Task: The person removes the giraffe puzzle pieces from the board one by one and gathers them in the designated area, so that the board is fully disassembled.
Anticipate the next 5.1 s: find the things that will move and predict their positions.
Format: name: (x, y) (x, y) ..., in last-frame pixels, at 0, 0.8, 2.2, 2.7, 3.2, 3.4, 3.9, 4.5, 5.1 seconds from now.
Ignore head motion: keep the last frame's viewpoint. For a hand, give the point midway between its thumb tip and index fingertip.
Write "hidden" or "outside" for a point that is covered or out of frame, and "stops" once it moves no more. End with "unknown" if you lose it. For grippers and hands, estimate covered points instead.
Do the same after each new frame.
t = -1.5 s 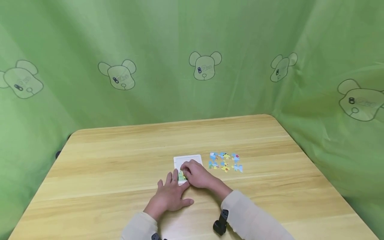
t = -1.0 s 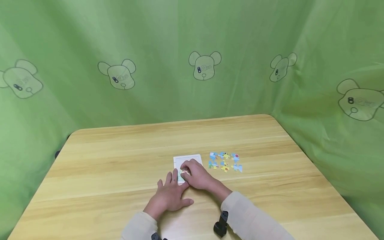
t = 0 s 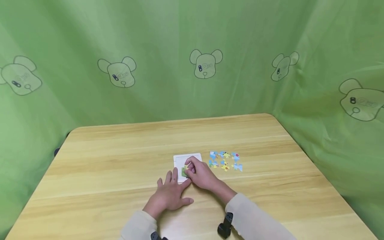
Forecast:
green and yellow corner puzzle piece: (185, 171) (205, 171) (211, 177) stops
right hand: (195, 168) (214, 168) (221, 173) (221, 167) (212, 165) (209, 166) (201, 170) stops

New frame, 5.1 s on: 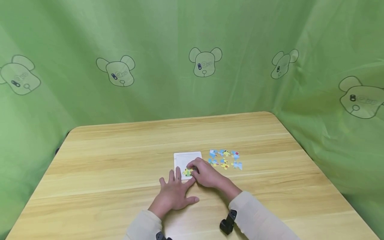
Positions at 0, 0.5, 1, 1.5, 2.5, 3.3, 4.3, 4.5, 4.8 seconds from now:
yellow giraffe legs puzzle piece: (188, 172) (189, 172) (189, 171) (189, 170) (206, 167) (217, 169) (226, 174) stops
right hand: (199, 169) (199, 168) (199, 169) (199, 169) (216, 164) (227, 166) (233, 173) stops

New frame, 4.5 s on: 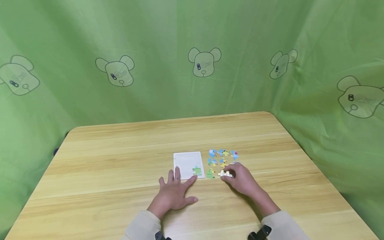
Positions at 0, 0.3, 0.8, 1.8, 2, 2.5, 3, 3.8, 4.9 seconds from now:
right hand: (231, 173) (231, 173) (231, 173) (231, 170) (228, 168) (219, 167) (208, 168) stops

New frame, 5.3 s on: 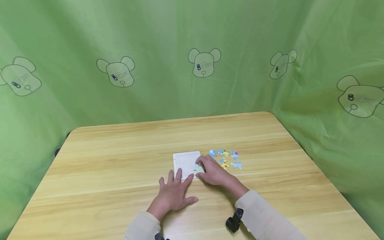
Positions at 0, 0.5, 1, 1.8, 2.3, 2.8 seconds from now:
green corner puzzle piece with blue tab: (199, 169) (200, 166) (207, 167) (235, 172) (239, 175) (240, 175)
right hand: (205, 168) (207, 167) (215, 163) (245, 166) (248, 171) (249, 172)

